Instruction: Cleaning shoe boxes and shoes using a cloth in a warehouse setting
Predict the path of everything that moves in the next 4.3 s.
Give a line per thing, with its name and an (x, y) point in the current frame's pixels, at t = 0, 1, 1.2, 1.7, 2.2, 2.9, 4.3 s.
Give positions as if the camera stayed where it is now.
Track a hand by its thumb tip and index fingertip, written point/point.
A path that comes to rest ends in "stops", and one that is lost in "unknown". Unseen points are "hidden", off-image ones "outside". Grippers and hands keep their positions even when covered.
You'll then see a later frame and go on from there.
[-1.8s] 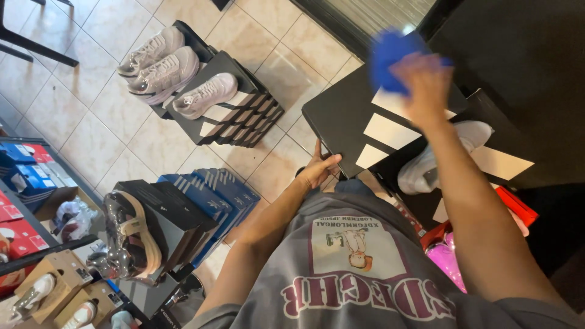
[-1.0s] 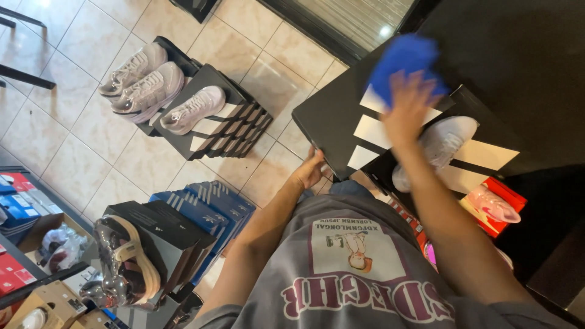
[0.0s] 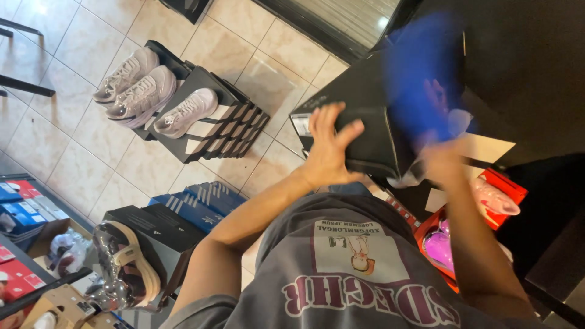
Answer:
blue cloth: (420, 78) (317, 129) (373, 68) (392, 101) (360, 102) (532, 93) (309, 229)
black shoe box with white stripes: (366, 119) (391, 113) (379, 129) (377, 133) (387, 138) (368, 83) (423, 114)
plastic-wrapped dark sneaker with cream sole: (126, 264) (126, 264) (126, 264) (126, 264) (126, 264) (126, 264) (146, 289)
left hand: (364, 172)/(358, 122) (341, 177)/(367, 185) (342, 179)/(363, 180) (345, 178)/(365, 182) (347, 182)/(370, 187) (300, 119)/(306, 113) (189, 297)/(153, 327)
right hand: (450, 125)/(443, 128) (344, 145)/(325, 119) (379, 96)/(380, 72) (422, 130)/(407, 104) (392, 130)/(373, 102) (566, 113)/(549, 99) (324, 235)/(315, 223)

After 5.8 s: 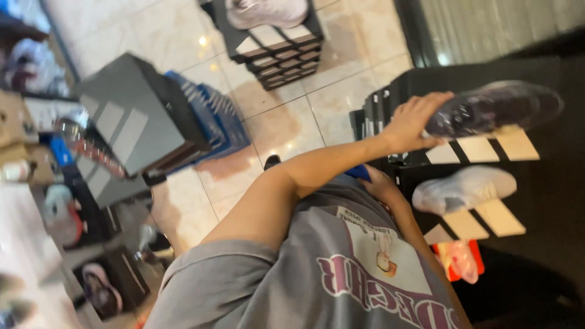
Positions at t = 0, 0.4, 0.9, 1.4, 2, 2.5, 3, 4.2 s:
blue cloth: (358, 172) (346, 166) (303, 175) (142, 117) (158, 165) (160, 205) (125, 127) (188, 134)
plastic-wrapped dark sneaker with cream sole: (494, 110) (477, 150) (477, 150) (477, 150) hidden hidden hidden hidden
dark gray shoe box with gray stripes: (137, 114) (137, 114) (137, 114) (137, 138) (150, 144) (128, 169) (127, 170) (181, 190)
left hand: (442, 145)/(447, 93) (332, 155)/(327, 136) (186, 177)/(187, 186) (152, 164)/(147, 172) (175, 188)/(165, 191) (163, 221)/(146, 217) (155, 219)/(152, 223) (185, 228)/(196, 220)
right hand: (359, 182)/(358, 166) (354, 178)/(354, 166) (301, 175)/(310, 172) (175, 138)/(145, 121) (185, 172)/(149, 174) (188, 213)/(151, 219) (144, 143)/(108, 124) (186, 142)/(185, 130)

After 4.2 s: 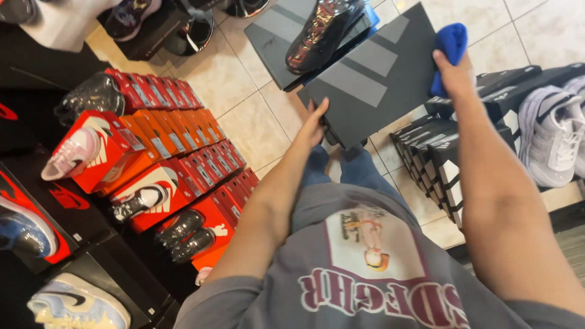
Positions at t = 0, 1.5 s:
blue cloth: (450, 53) (337, 113)
dark gray shoe box with gray stripes: (375, 78) (340, 142)
left hand: (327, 103)/(320, 95) (319, 186)/(335, 184)
right hand: (438, 56)/(450, 44) (338, 149)/(344, 115)

